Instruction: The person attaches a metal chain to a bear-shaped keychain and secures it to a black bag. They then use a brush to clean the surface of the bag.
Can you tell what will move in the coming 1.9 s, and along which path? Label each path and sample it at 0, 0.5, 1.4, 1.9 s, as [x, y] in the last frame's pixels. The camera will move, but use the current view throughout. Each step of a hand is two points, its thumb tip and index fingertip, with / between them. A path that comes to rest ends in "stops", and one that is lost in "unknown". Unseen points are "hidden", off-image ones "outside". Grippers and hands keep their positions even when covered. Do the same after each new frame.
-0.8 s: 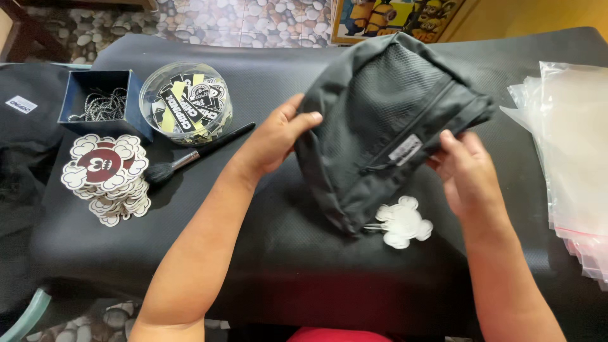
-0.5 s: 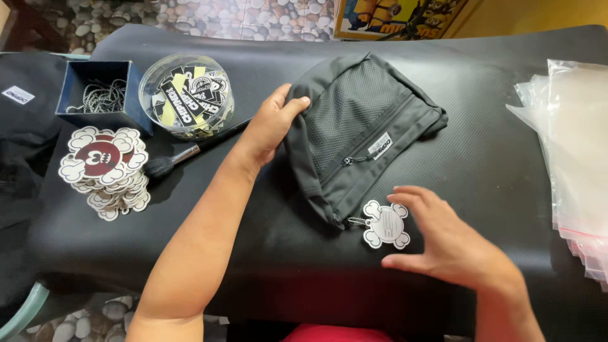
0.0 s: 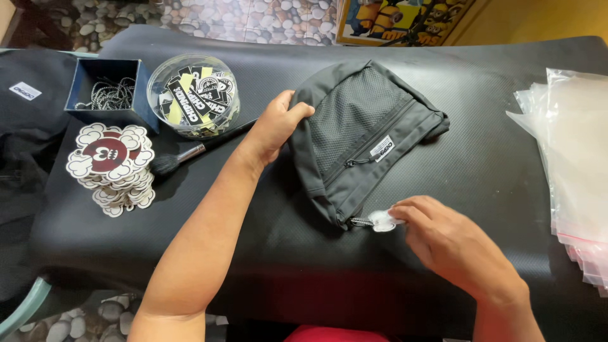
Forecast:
black zippered bag: [360, 138] [356, 137] [371, 181] [381, 194]
maroon and white bear-shaped keychain tag: [383, 220] [342, 183] [312, 185] [332, 135]
left hand: [312, 108]/[313, 103] [312, 110]/[306, 102] [330, 120]/[338, 107] [309, 121]/[313, 111]
right hand: [409, 230]/[392, 217] [350, 147]/[361, 100] [380, 130]/[396, 79] [428, 170]/[452, 180]

